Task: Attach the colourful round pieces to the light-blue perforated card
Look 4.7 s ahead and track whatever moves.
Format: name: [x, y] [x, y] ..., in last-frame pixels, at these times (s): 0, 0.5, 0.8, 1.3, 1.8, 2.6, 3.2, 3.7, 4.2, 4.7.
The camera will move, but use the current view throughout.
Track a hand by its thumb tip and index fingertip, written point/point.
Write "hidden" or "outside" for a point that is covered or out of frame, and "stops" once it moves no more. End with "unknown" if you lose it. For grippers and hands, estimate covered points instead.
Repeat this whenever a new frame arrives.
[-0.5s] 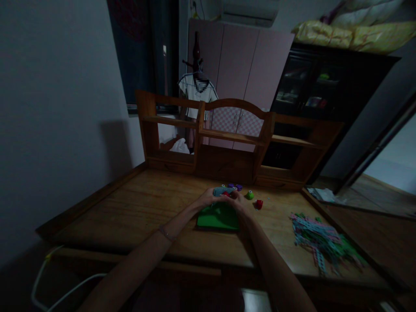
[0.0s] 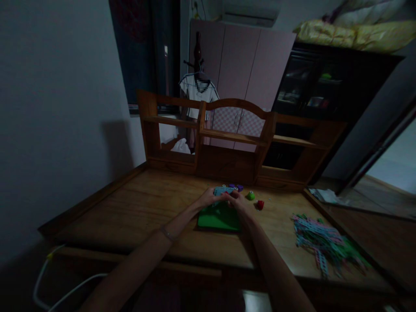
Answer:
red round piece: hidden hidden hidden [237, 189] [240, 189] [230, 187] [225, 192] hidden hidden hidden
left hand: [228, 197]/[226, 197] [222, 187]/[220, 192] [219, 183]/[220, 188] [220, 185]/[220, 188] [221, 185]/[220, 188] [220, 187]/[220, 187] [220, 187]/[219, 189] [222, 190]/[222, 195] [223, 192]/[222, 197] [224, 189]/[225, 190]

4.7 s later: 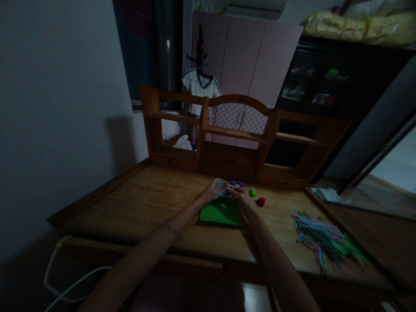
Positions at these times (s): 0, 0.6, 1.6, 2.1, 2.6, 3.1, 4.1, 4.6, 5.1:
light-blue perforated card: [222, 188] [223, 188] [218, 187] [216, 185] [214, 184] [215, 180] [216, 180] [216, 181] [219, 184]
left hand: [226, 185]/[226, 186] [230, 194]/[229, 193] [219, 179]/[219, 187] [218, 177]/[223, 184] [213, 176]/[220, 178] [216, 182]/[215, 179] [216, 183]/[215, 181] [216, 181]/[216, 179] [222, 184]/[220, 182]

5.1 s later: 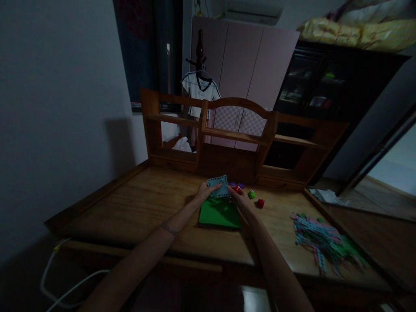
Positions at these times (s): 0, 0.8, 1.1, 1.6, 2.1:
light-blue perforated card: [218, 186] [224, 187] [224, 186] [218, 175] [226, 180]
red round piece: [237, 190] [242, 190] [244, 189] [235, 193] [227, 199]
left hand: [221, 186]/[220, 184] [218, 183]/[219, 184] [217, 183]/[216, 184] [213, 181]/[211, 179] [219, 183]/[217, 182]
right hand: [231, 189]/[229, 188] [235, 188]/[235, 188] [237, 188]/[237, 190] [228, 194]/[229, 193] [232, 189]/[232, 188]

